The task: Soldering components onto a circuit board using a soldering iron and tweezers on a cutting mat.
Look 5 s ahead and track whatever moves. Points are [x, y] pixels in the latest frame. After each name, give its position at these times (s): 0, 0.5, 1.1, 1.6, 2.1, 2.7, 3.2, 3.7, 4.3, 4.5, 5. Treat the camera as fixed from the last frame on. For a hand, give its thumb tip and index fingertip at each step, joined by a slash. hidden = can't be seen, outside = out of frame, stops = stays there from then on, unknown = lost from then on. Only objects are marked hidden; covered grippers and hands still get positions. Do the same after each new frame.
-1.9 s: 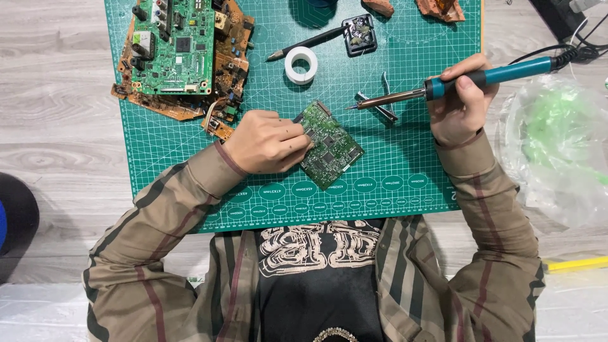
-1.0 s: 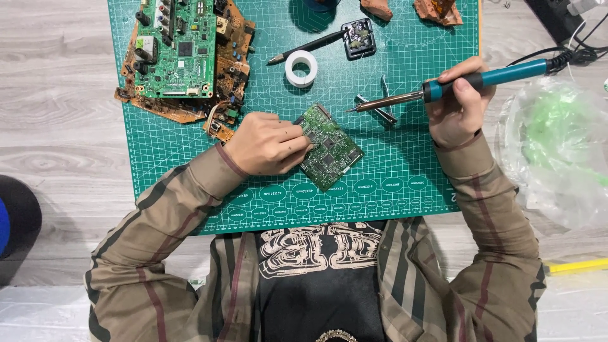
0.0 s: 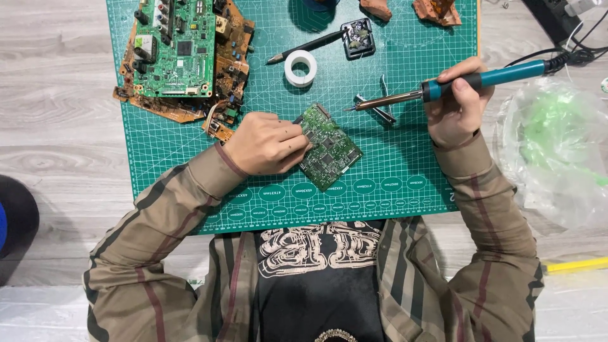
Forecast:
teal soldering iron: [444, 88] [446, 84] [451, 82] [450, 82] [449, 81] [448, 80] [464, 75] [455, 75] [452, 79] [449, 79] [446, 79]
metal tweezers: hidden hidden [300, 138] [290, 141] [283, 136] [279, 134] [285, 129] [281, 132] [285, 123] [281, 125] [298, 139]
left hand: [309, 139]/[298, 144] [305, 137]/[296, 142] [303, 135]/[293, 139] [295, 135]/[282, 140] [293, 135]/[287, 139] [292, 135]/[290, 138] [295, 130]/[293, 137] [291, 134]/[290, 145] [295, 123]/[291, 127] [294, 121]/[292, 126] [301, 136]/[293, 139]
right hand: [461, 80]/[449, 79] [464, 78]/[451, 76] [470, 76]/[459, 72] [470, 75]/[459, 71] [468, 75]/[458, 71] [466, 74]/[455, 71] [480, 69]/[459, 68] [466, 68]/[446, 68] [471, 72]/[451, 70] [467, 73]/[450, 72] [463, 72]/[453, 68]

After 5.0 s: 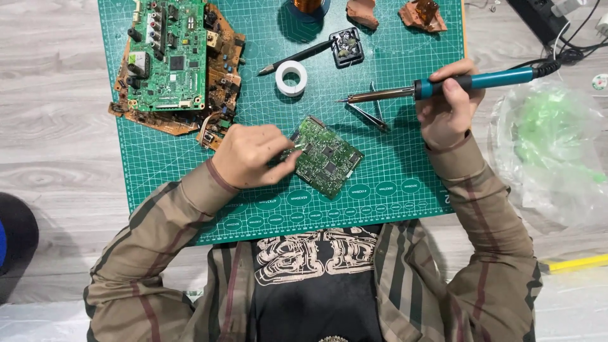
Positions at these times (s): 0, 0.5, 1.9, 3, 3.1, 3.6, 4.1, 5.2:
metal tweezers: [293, 150] [307, 156] [308, 151] [306, 151] [307, 151] [310, 152] stops
left hand: [295, 147]/[288, 150] [306, 154]/[299, 156] [308, 157]/[303, 159] [309, 158]/[303, 157] [311, 160]/[303, 157] [312, 163]/[302, 156] [310, 159]/[301, 154] [309, 154]/[301, 147]

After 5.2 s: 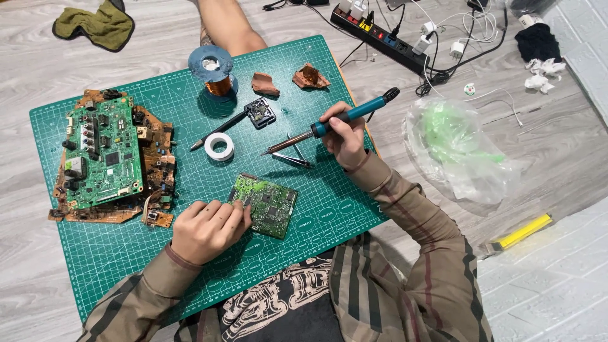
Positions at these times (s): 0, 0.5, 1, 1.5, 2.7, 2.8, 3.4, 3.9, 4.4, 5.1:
teal soldering iron: [329, 125] [332, 122] [338, 111] [341, 107] [337, 109] [336, 109] [336, 109] [335, 108] [329, 108] [330, 107]
left hand: [244, 206]/[236, 202] [242, 205]/[234, 202] [239, 201]/[230, 197] [234, 206]/[229, 202] [243, 209]/[234, 216] [243, 209]/[234, 215] [242, 208]/[233, 216] [245, 210]/[237, 214] [249, 207]/[239, 210] [243, 203]/[238, 205]
right hand: [336, 117]/[323, 121] [339, 114]/[327, 119] [355, 102]/[337, 100] [357, 106]/[344, 93] [351, 108]/[339, 96] [350, 107]/[339, 97] [350, 107]/[339, 97] [349, 108]/[339, 97] [342, 106]/[330, 98] [340, 105]/[328, 97]

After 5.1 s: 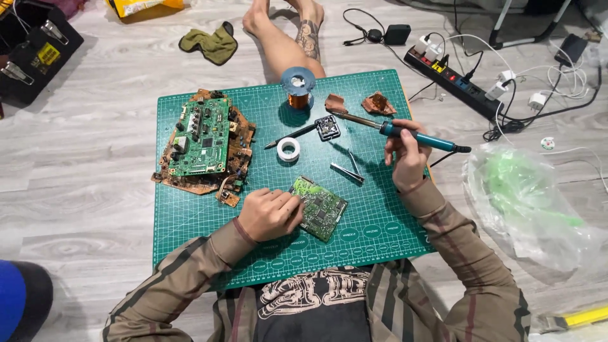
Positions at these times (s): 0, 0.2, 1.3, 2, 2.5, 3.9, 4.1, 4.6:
left hand: [300, 200]/[295, 202] [300, 199]/[296, 198] [294, 197]/[290, 193] [294, 192]/[289, 187] stops

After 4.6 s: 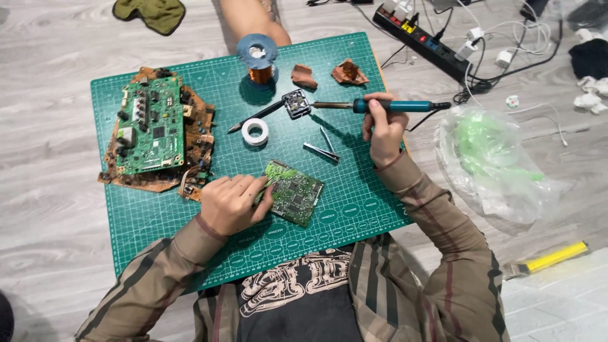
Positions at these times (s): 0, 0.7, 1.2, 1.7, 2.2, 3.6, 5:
right hand: [377, 100]/[366, 100] [374, 101]/[365, 99] [375, 101]/[365, 99] [376, 101]/[366, 100] [379, 101]/[368, 101] [363, 116]/[356, 109] [363, 119]/[356, 117]

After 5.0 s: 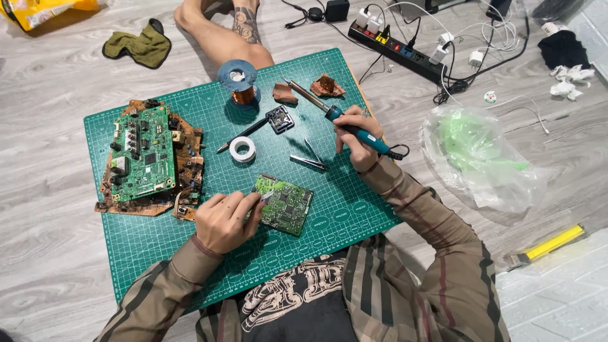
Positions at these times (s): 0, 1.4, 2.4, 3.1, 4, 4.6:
left hand: [261, 200]/[257, 193] [263, 204]/[263, 208] [262, 197]/[262, 197] [259, 192]/[258, 194] stops

